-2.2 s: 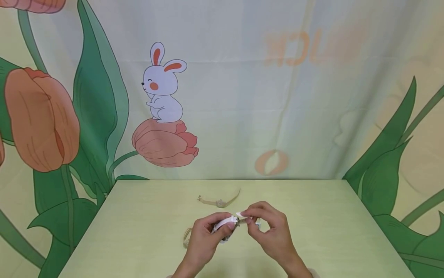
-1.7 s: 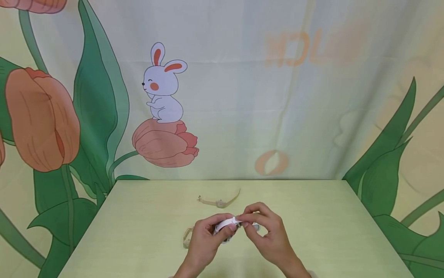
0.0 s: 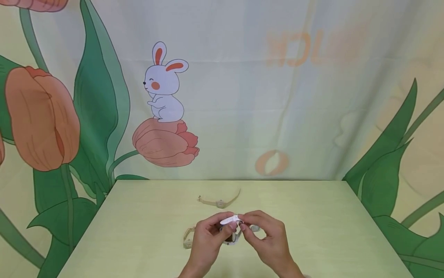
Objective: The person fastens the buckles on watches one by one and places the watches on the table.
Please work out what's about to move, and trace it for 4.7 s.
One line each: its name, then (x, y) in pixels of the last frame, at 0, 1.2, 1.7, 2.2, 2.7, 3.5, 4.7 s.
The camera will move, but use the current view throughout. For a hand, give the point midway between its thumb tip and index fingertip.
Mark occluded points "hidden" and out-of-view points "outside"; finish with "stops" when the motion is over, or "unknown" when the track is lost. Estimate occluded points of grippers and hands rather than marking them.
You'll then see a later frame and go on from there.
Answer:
white square-faced watch: (231, 229) (238, 223) (235, 226) (234, 226) (232, 230) (236, 231) (239, 228)
right hand: (233, 213) (241, 207) (236, 215) (236, 215) (234, 216) (235, 214) (239, 212)

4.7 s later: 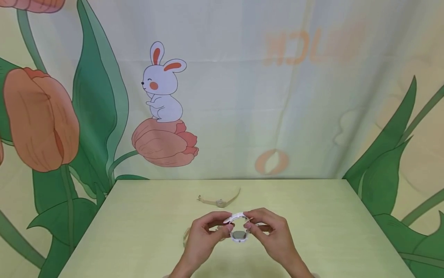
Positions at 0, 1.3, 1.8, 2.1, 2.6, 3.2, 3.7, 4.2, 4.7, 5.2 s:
white square-faced watch: (238, 228) (277, 218) (285, 223) (286, 227) stops
left hand: (227, 211) (263, 202) (270, 209) (271, 212) (270, 214) (264, 205) (243, 200) (216, 194) (207, 190) (207, 193)
right hand: (238, 211) (272, 200) (278, 206) (279, 208) (282, 210) (281, 200) (260, 197) (244, 191) (230, 189) (223, 192)

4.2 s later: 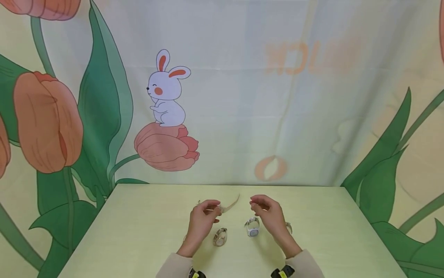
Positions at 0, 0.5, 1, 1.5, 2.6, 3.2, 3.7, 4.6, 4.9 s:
beige strap watch: (223, 209) (223, 209) (223, 209) (220, 212) (223, 214) (228, 214) (231, 214) (235, 221) (237, 225)
left hand: (216, 198) (207, 194) (207, 197) (208, 200) (212, 199) (208, 194) (213, 196) (215, 197) (215, 202)
right hand: (244, 195) (230, 193) (223, 196) (221, 202) (224, 200) (239, 188) (236, 191) (238, 194) (238, 196)

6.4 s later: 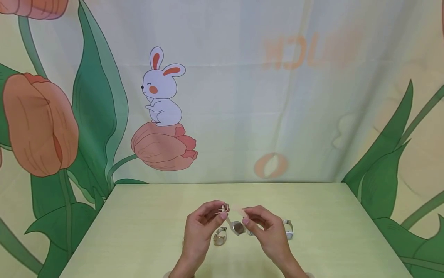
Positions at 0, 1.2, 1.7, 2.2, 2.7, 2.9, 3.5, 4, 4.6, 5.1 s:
beige strap watch: (237, 224) (233, 227) (233, 228) (233, 225) (234, 227) (234, 227) (230, 229) (233, 230) (237, 225) (238, 226)
left hand: (221, 201) (222, 204) (224, 207) (222, 205) (226, 208) (227, 210) (227, 211) (230, 212) stops
right hand: (236, 207) (231, 212) (231, 214) (231, 214) (231, 213) (230, 215) (232, 213) (232, 210) (236, 205) (235, 207)

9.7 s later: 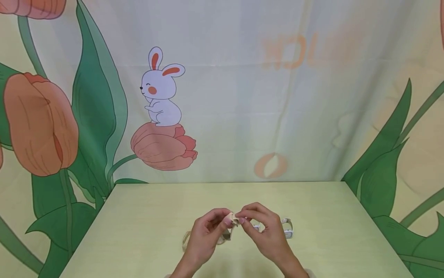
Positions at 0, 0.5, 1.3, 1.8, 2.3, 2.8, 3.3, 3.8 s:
beige strap watch: (231, 224) (232, 223) (233, 224) (232, 223) (232, 225) (234, 227) (230, 218) (224, 208)
left hand: (226, 208) (226, 207) (226, 208) (225, 208) (226, 208) (225, 209) (220, 201) (213, 195)
right hand: (232, 210) (232, 208) (231, 209) (231, 209) (232, 211) (231, 211) (229, 200) (223, 193)

